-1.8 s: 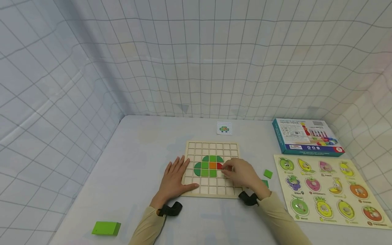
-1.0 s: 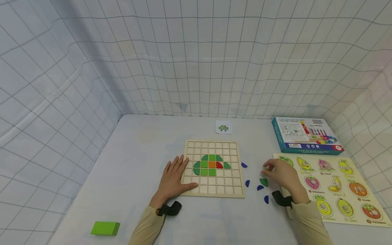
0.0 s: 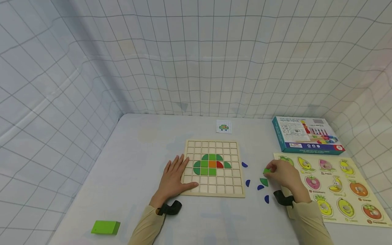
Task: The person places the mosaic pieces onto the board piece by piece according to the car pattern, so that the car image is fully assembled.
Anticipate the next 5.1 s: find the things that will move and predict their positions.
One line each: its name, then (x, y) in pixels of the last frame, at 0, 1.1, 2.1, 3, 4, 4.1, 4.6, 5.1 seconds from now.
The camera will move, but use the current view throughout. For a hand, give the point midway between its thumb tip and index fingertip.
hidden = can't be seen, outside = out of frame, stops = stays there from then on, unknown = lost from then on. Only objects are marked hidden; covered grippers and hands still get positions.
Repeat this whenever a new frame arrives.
light green square tile: (266, 171) (260, 171) (230, 173) (220, 172) stops
right hand: (258, 173) (252, 171) (223, 173) (214, 172) (214, 173) (214, 173) (217, 171) (244, 164)

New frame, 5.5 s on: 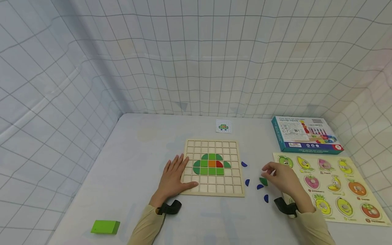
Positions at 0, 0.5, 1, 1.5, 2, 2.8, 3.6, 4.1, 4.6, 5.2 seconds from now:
dark green quarter-circle tile: (263, 181) (262, 180) (263, 180) (261, 178) (259, 176) (253, 175) (230, 171) stops
right hand: (255, 173) (257, 182) (259, 182) (257, 181) (252, 179) (245, 175) (224, 171) (222, 170) stops

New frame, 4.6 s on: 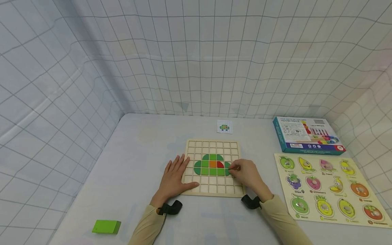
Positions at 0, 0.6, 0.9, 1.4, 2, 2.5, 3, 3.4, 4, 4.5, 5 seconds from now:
blue semicircle tile: (245, 165) (245, 165) (245, 165) (245, 165) (244, 165) (244, 164) (247, 165) (248, 167) (244, 165) (237, 169) (226, 173)
right hand: (223, 171) (222, 174) (232, 167) (243, 166) (239, 166) (238, 165) (242, 167) (242, 168) (237, 167) (228, 171) (218, 175)

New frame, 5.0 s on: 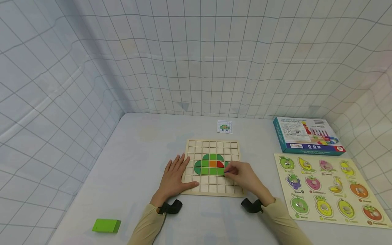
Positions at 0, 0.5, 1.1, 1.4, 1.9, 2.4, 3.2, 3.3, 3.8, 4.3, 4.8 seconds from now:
blue semicircle tile: (226, 173) (217, 176) (207, 176) (205, 175) stops
right hand: (218, 174) (209, 179) (199, 177) (198, 177) (198, 178) (198, 178) (201, 178) (207, 178) (237, 179) (240, 182) (245, 180)

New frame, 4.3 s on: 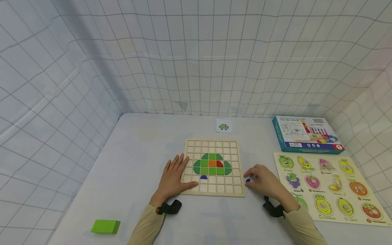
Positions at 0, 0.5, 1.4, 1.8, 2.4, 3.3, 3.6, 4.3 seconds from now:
blue semicircle tile: (247, 180) (250, 179) (250, 177) (251, 177) (250, 175) (210, 177) (206, 179) (203, 180)
right hand: (239, 181) (244, 180) (244, 179) (245, 179) (244, 176) (206, 179) (200, 180) (198, 181)

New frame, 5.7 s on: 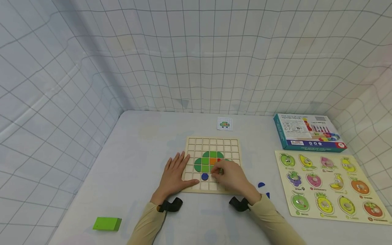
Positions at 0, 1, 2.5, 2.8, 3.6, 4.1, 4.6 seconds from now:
blue semicircle tile: (261, 184) (260, 185) (257, 184) (250, 178) (224, 175) (221, 176) (221, 176)
right hand: (206, 175) (254, 180) (251, 184) (244, 179) (218, 177) (214, 177) (214, 177)

